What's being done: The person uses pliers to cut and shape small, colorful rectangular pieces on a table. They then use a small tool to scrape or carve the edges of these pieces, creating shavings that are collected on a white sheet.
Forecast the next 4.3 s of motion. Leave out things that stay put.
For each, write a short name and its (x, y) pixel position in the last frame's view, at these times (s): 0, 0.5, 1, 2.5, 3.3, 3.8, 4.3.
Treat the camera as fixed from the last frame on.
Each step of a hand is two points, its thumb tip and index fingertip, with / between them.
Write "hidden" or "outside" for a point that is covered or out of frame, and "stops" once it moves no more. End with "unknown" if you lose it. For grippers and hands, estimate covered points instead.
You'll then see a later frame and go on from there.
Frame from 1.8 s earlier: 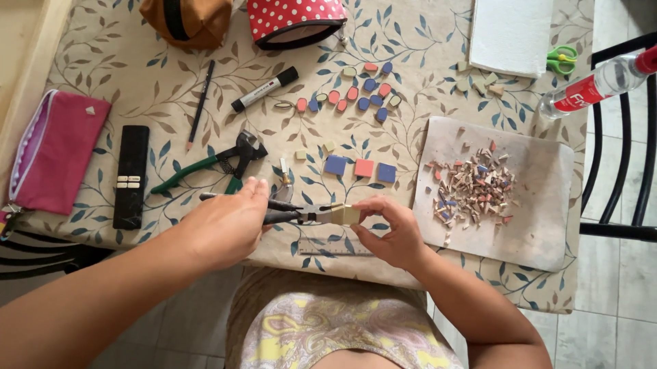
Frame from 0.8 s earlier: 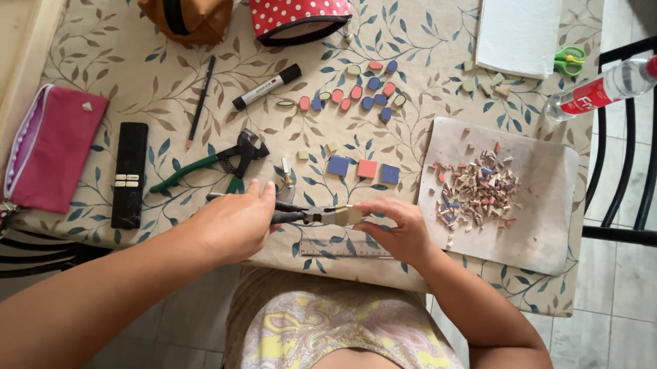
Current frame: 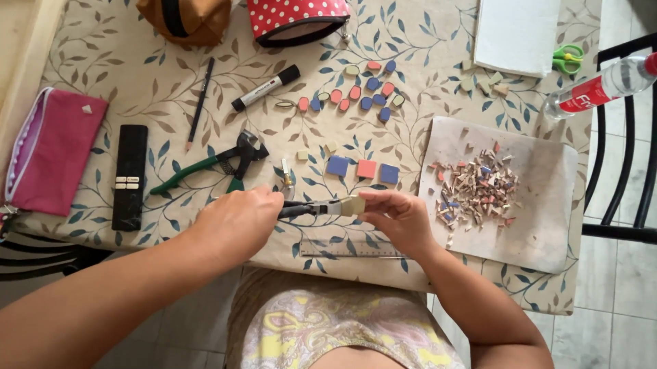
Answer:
black-handled pliers: (316, 208) (318, 207) (320, 208) (313, 203) (246, 230) (226, 236) (225, 236)
pale green tile piece: (355, 206) (355, 206) (356, 207) (365, 197) (319, 132) (316, 124) (345, 167)
left hand: (262, 211)/(264, 219) (268, 210)/(269, 215) (272, 208)/(269, 206) (266, 214)/(272, 204) (250, 261)/(277, 227) (229, 267)/(251, 229) (230, 269)/(251, 232)
right hand: (360, 220)/(362, 196) (359, 219)/(361, 195) (361, 218)/(362, 194) (373, 200)/(373, 187) (323, 132)/(319, 128) (318, 123)/(320, 121) (354, 172)/(358, 174)

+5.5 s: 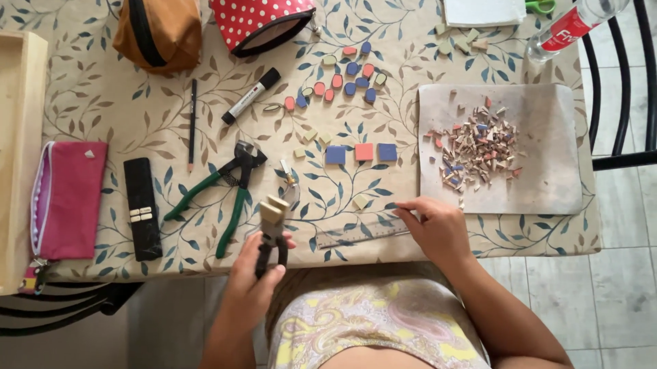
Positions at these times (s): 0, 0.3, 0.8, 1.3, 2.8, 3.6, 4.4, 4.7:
black-handled pliers: (272, 236) (280, 232) (254, 242) (177, 180) (204, 114) stops
pale green tile piece: (360, 202) (359, 202) (327, 120) (323, 117) stops
clear plastic ruler: (370, 231) (372, 231) (372, 231) (372, 231) (368, 238) (378, 255) (425, 230) (425, 230)
blue square tile: (336, 155) (336, 155) (336, 155) (335, 154) (358, 205) (358, 205) (358, 205) (359, 199)
clear-handled tile scoring tool: (288, 195) (288, 195) (288, 195) (288, 195) (288, 195) (288, 195) (288, 195) (297, 205)
left hand: (280, 268)/(292, 240) (289, 268)/(303, 244) (269, 271)/(281, 246) (194, 214)/(179, 192) (295, 221)/(274, 199) (259, 158)/(241, 138) (310, 219)/(286, 194) (301, 225)/(291, 208)
right hand: (395, 211)/(397, 205) (378, 210)/(361, 195) (325, 123)/(327, 125) (341, 170)/(339, 146) (385, 239)/(382, 224) (413, 248)/(388, 243) (377, 225)/(380, 202) (363, 214)/(366, 193)

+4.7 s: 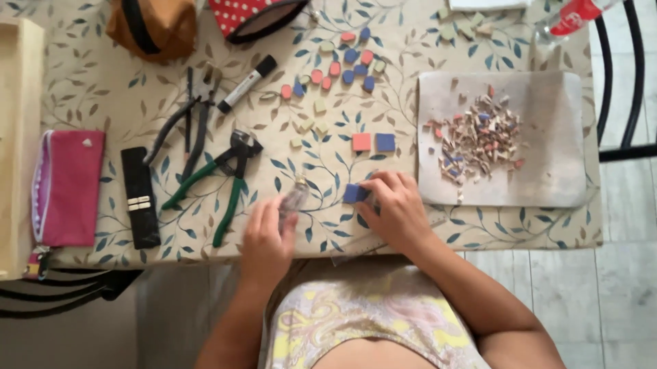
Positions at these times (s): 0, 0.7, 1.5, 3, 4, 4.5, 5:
clear-handled tile scoring tool: (293, 200) (337, 232) (324, 233) (336, 223) (344, 218) stops
left hand: (296, 219)/(287, 203) (328, 254)/(332, 224) (329, 246)/(314, 215) (330, 238)/(329, 215) (337, 231)/(329, 216) (334, 236)/(329, 218) (335, 237)/(331, 216)
right hand: (359, 208)/(363, 187) (356, 216)/(350, 211) (348, 214)/(359, 183) (347, 205)/(360, 189) stops

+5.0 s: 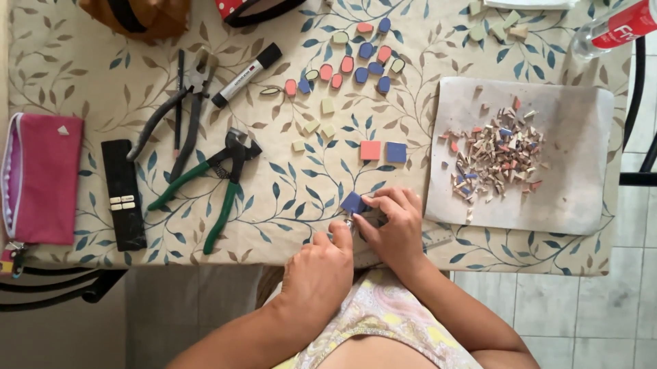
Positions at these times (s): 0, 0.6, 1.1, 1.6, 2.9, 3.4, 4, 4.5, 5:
blue square tile: (353, 204) (353, 203) (354, 202) (353, 202) (351, 202) (351, 201) (349, 200) (315, 196) (317, 195)
clear-handled tile scoring tool: (347, 224) (349, 223) (352, 223) (354, 223) (356, 216) (358, 213) (321, 220) (278, 223) (292, 228)
left hand: (335, 249)/(332, 226) (338, 247)/(333, 226) (340, 245)/(334, 229) (343, 239)/(336, 229) (348, 232)/(340, 226) (348, 234)/(342, 220) (330, 242)/(315, 216) (288, 242)/(273, 212) (303, 242)/(290, 215)
right hand: (354, 212)/(367, 202) (355, 212)/(367, 201) (357, 212)/(367, 202) (360, 212)/(368, 202) (365, 207)/(370, 206) (363, 208)/(370, 206) (350, 215)/(366, 202) (315, 211)/(332, 180) (375, 160)/(379, 152)

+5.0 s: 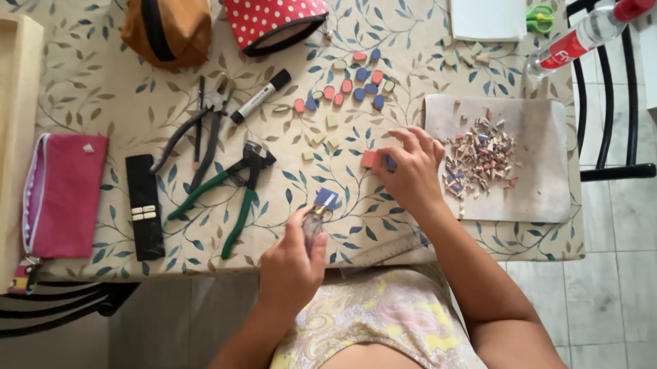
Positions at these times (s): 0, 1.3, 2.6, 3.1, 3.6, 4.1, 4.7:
coral red square tile: (371, 160) (368, 208) stops
clear-handled tile scoring tool: (312, 224) (357, 235) (358, 235) (359, 232) stops
left hand: (323, 236)/(310, 214) (354, 245)/(347, 233) (353, 248)/(349, 234) (352, 245)/(349, 232) (354, 244)/(348, 231) (352, 244)/(348, 235) (356, 245)/(348, 237)
right hand: (378, 167)/(380, 159) (364, 215)/(373, 202) (364, 223)/(376, 201) (362, 219)/(373, 200) stops

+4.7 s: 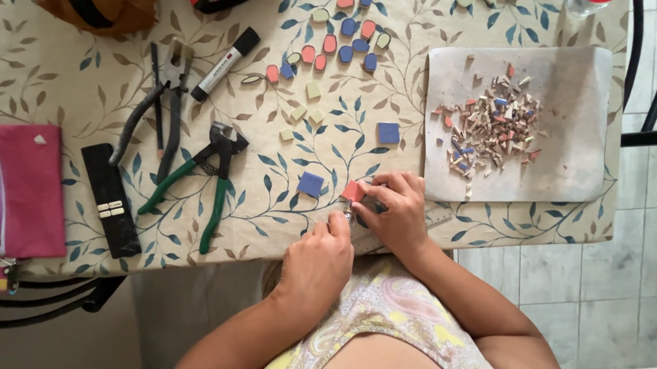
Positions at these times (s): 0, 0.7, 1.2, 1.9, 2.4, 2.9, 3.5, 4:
right hand: (351, 201)/(362, 188) (351, 202)/(363, 186) (348, 201)/(353, 203) (349, 203)/(353, 202) (353, 200)/(363, 181) (351, 199)/(365, 188) stops

